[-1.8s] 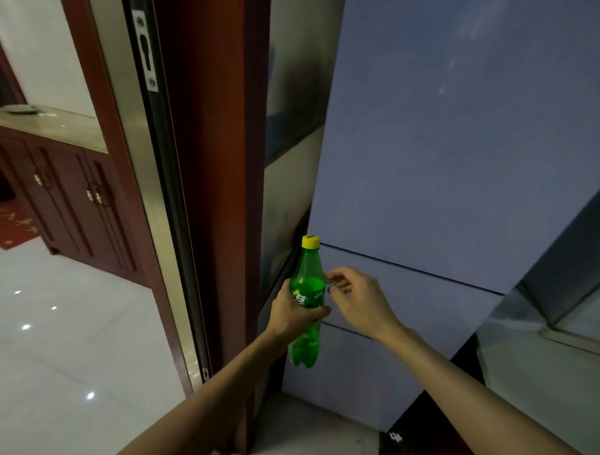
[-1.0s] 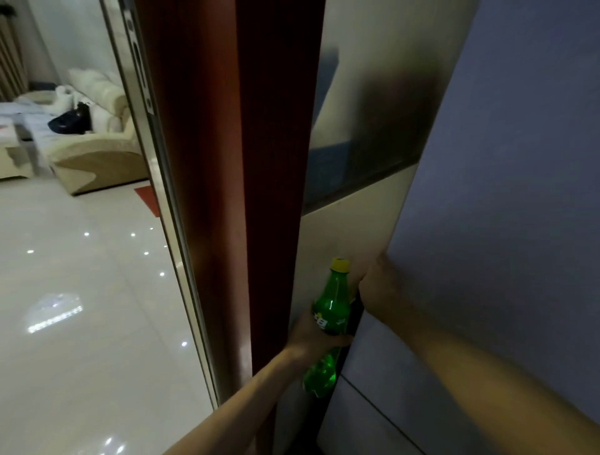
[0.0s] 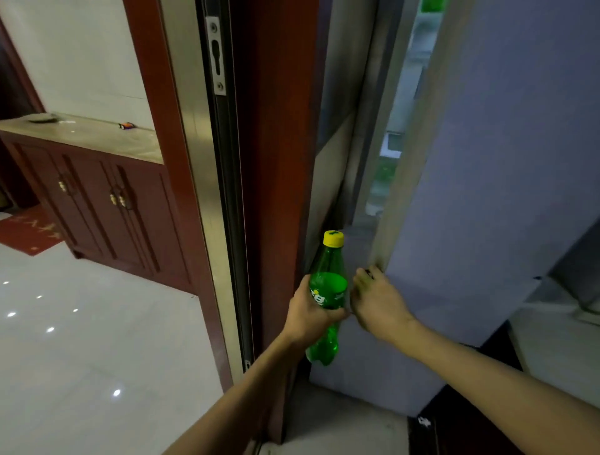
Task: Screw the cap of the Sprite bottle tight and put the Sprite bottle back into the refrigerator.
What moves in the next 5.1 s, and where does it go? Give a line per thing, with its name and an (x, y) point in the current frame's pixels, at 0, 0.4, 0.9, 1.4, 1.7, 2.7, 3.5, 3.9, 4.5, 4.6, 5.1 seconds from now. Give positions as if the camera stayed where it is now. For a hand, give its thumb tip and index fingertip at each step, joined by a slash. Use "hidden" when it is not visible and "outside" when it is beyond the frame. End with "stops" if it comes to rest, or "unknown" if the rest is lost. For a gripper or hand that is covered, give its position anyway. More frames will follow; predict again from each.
green Sprite bottle with yellow cap: (327, 296) (371, 312) (462, 336) (591, 317) outside outside outside outside outside outside hidden
lavender upper refrigerator door: (487, 150) (598, 161) outside outside outside outside outside outside outside outside outside
left hand: (349, 313)/(328, 285) (398, 331)/(369, 296) (490, 360)/(451, 314) outside/(555, 278) outside outside outside outside outside outside (512, 279)/(522, 234)
right hand: (371, 327)/(377, 320) (415, 338)/(426, 338) (492, 377)/(494, 339) (585, 409)/(584, 398) outside outside outside outside unknown

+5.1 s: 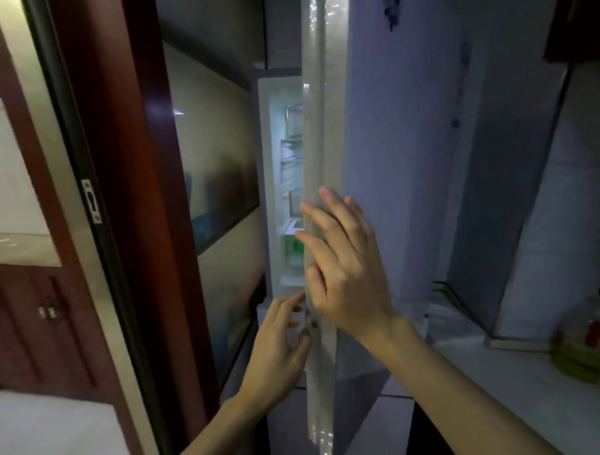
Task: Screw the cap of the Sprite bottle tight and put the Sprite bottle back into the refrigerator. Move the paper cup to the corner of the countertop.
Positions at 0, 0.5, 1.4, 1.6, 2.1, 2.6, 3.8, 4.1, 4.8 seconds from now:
lavender upper refrigerator door: (370, 206) (342, 188) (341, 191) (347, 197) (339, 202) (339, 202) hidden hidden hidden
left hand: (307, 325)/(309, 290) (253, 291)/(249, 271) (266, 265)/(257, 253) (278, 283)/(273, 265) (331, 301)/(335, 295) outside unknown
right hand: (322, 247)/(306, 224) (284, 255)/(268, 234) (298, 244)/(287, 228) (300, 246)/(293, 234) (389, 313)/(392, 307) outside unknown

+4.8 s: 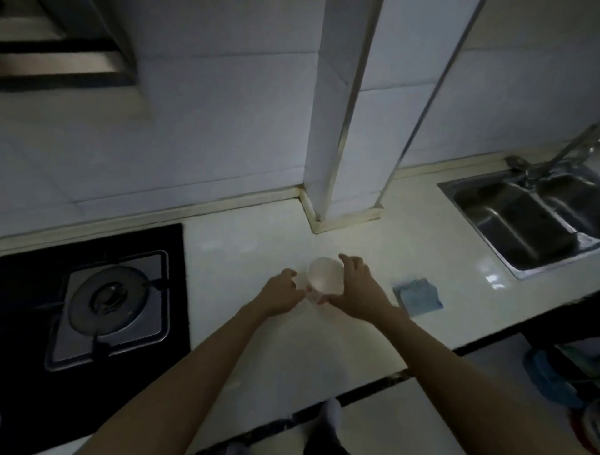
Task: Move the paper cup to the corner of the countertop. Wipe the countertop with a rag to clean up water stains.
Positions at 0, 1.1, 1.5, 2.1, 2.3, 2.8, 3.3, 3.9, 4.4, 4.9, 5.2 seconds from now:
red and white paper cup: (323, 280) (230, 208) (221, 210) (229, 219) stops
blue-gray rag: (418, 297) (418, 297) (418, 297) (418, 297) (418, 297) (422, 300) (447, 317) (519, 315) (494, 252) (443, 197) (432, 182)
left hand: (303, 293)/(296, 274) (214, 217)/(218, 213) (211, 221)/(217, 213) (253, 236)/(247, 231) (339, 260)/(340, 256) (454, 369)/(437, 346) (458, 382)/(436, 346) (510, 351)/(494, 333) (495, 273)/(469, 263) (459, 248)/(442, 235) (460, 250)/(443, 234)
right hand: (322, 300)/(342, 256) (230, 220)/(234, 186) (214, 220)/(227, 191) (307, 221)/(304, 201) (377, 237)/(372, 229) (427, 320)/(411, 297) (454, 358)/(441, 323) (520, 343)/(505, 314) (493, 272)/(483, 250) (439, 213)/(434, 195) (427, 194)/(422, 181)

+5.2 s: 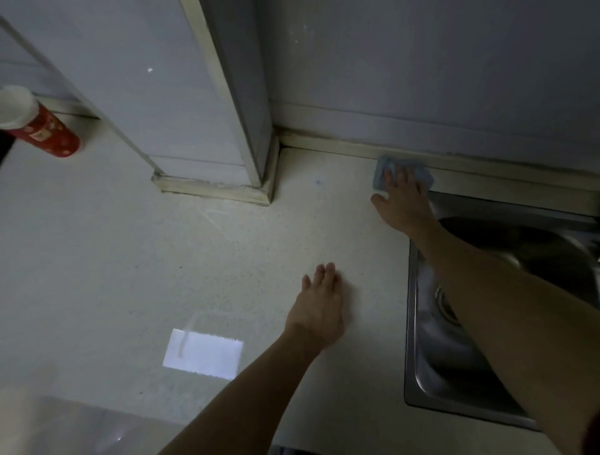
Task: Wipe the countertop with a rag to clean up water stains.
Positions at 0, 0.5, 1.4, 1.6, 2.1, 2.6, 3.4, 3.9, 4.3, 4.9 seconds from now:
blue-gray rag: (402, 176) (321, 160) (395, 195) (360, 195) (294, 193) (388, 241) (328, 259) (349, 293) (246, 336) (327, 440)
left hand: (337, 304)/(337, 266) (342, 309)/(341, 267) (320, 312)/(328, 274) (294, 325)/(298, 294) (269, 345)/(279, 306) (270, 347)/(279, 309) (274, 405)/(277, 358) (262, 441)/(267, 397) outside/(227, 412) outside/(230, 430)
right hand: (375, 193)/(389, 168) (291, 183)/(308, 152) (381, 225)/(389, 188) (342, 219)/(355, 187) (295, 221)/(288, 182) (371, 267)/(385, 230) (329, 288)/(317, 244) (321, 313)/(340, 271) (259, 366)/(239, 320) (295, 448)/(326, 403)

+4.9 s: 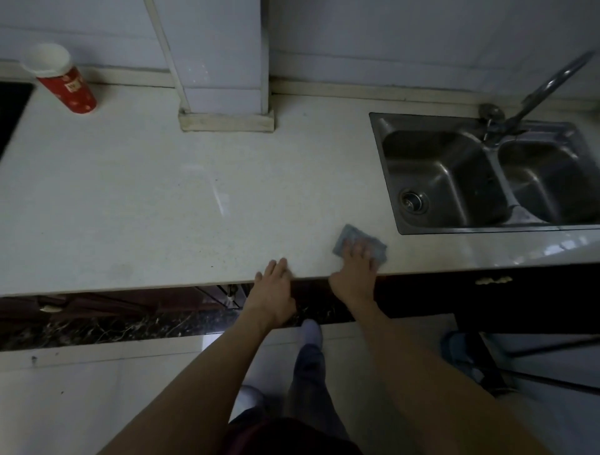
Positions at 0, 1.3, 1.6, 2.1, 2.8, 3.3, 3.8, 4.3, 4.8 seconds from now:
blue-gray rag: (360, 246) (264, 169) (257, 139) (185, 146) (167, 222) (198, 262) (193, 193) (161, 137) (158, 96)
left hand: (287, 297)/(288, 275) (222, 227)/(221, 212) (213, 223)/(215, 211) (173, 248)/(180, 231) (124, 303)/(143, 273) (120, 298)/(140, 273) (113, 236)/(126, 215) (113, 189)/(116, 167) (115, 190)/(119, 171)
right hand: (337, 274)/(351, 237) (251, 193)/(252, 165) (240, 157)/(249, 134) (173, 172)/(172, 142) (161, 256)/(157, 216) (167, 291)/(196, 256) (173, 217)/(184, 187) (144, 161)/(150, 133) (142, 115)/(149, 92)

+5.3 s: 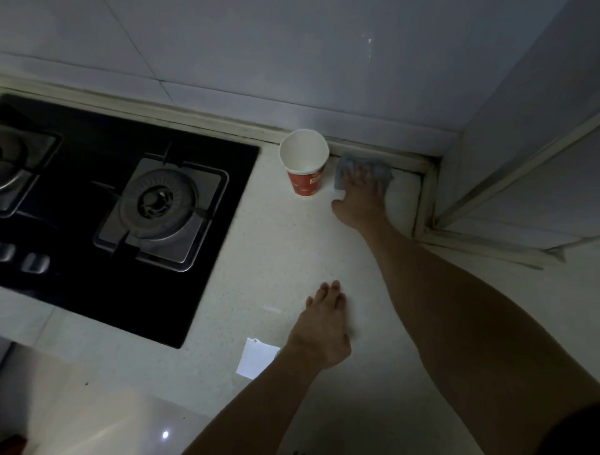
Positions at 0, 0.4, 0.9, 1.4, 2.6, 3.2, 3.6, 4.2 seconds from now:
blue-gray rag: (363, 174) (346, 206) (353, 358) (264, 417) (331, 211) (235, 295) (213, 304) (261, 181)
left hand: (342, 327)/(341, 286) (329, 331)/(330, 294) (245, 438)/(258, 404) (199, 454)/(213, 413) (234, 334)/(249, 300) (169, 365)/(182, 328) (154, 361)/(170, 340) (193, 297)/(200, 295)
right hand: (336, 199)/(348, 164) (329, 238)/(330, 197) (334, 398)/(341, 346) (226, 453)/(254, 398) (304, 237)/(323, 199) (208, 326)/(227, 282) (173, 333)/(211, 288) (231, 203)/(254, 175)

